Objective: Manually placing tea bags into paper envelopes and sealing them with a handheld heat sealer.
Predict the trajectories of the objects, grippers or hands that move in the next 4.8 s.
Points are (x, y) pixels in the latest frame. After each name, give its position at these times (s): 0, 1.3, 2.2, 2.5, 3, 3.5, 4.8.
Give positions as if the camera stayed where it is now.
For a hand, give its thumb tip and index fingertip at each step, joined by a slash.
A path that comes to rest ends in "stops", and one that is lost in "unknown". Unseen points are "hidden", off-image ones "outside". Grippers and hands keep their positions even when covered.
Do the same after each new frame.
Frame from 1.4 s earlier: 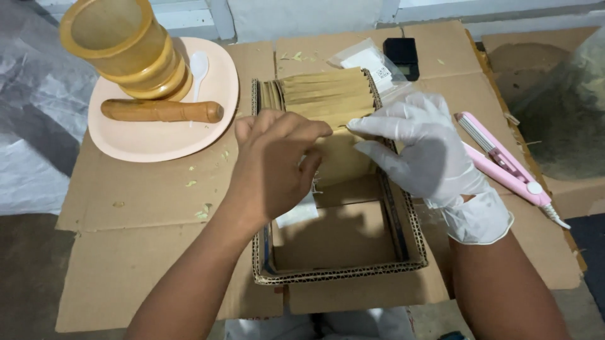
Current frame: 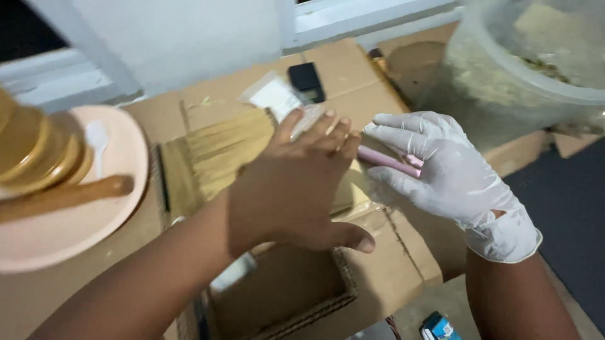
pink handheld heat sealer: (397, 162) (399, 164) (283, 159) (277, 170) (272, 170) (272, 176) (272, 177)
left hand: (377, 246)/(360, 135) (340, 162)/(355, 143) (219, 198)/(226, 201) (224, 192)/(224, 194) (237, 200)/(229, 201) (239, 199)/(227, 209) (242, 204)/(234, 195)
right hand: (374, 173)/(364, 134) (381, 190)/(377, 127) (277, 187)/(265, 140) (273, 185)/(264, 151) (271, 183)/(266, 153) (271, 191)/(260, 159) (272, 189)/(257, 159)

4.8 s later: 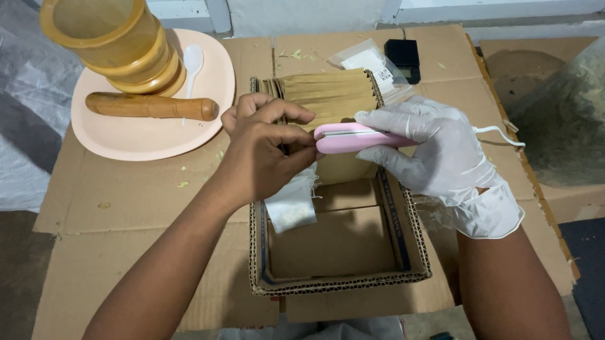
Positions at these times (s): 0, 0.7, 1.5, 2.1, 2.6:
left hand: (324, 157)/(318, 147) (356, 154)/(344, 123) (340, 148)/(331, 141) (341, 149)/(332, 150) (338, 151)/(333, 147)
right hand: (362, 151)/(360, 116) (363, 146)/(363, 115) (358, 130)/(360, 75) (349, 134)/(356, 77) (342, 142)/(355, 83)

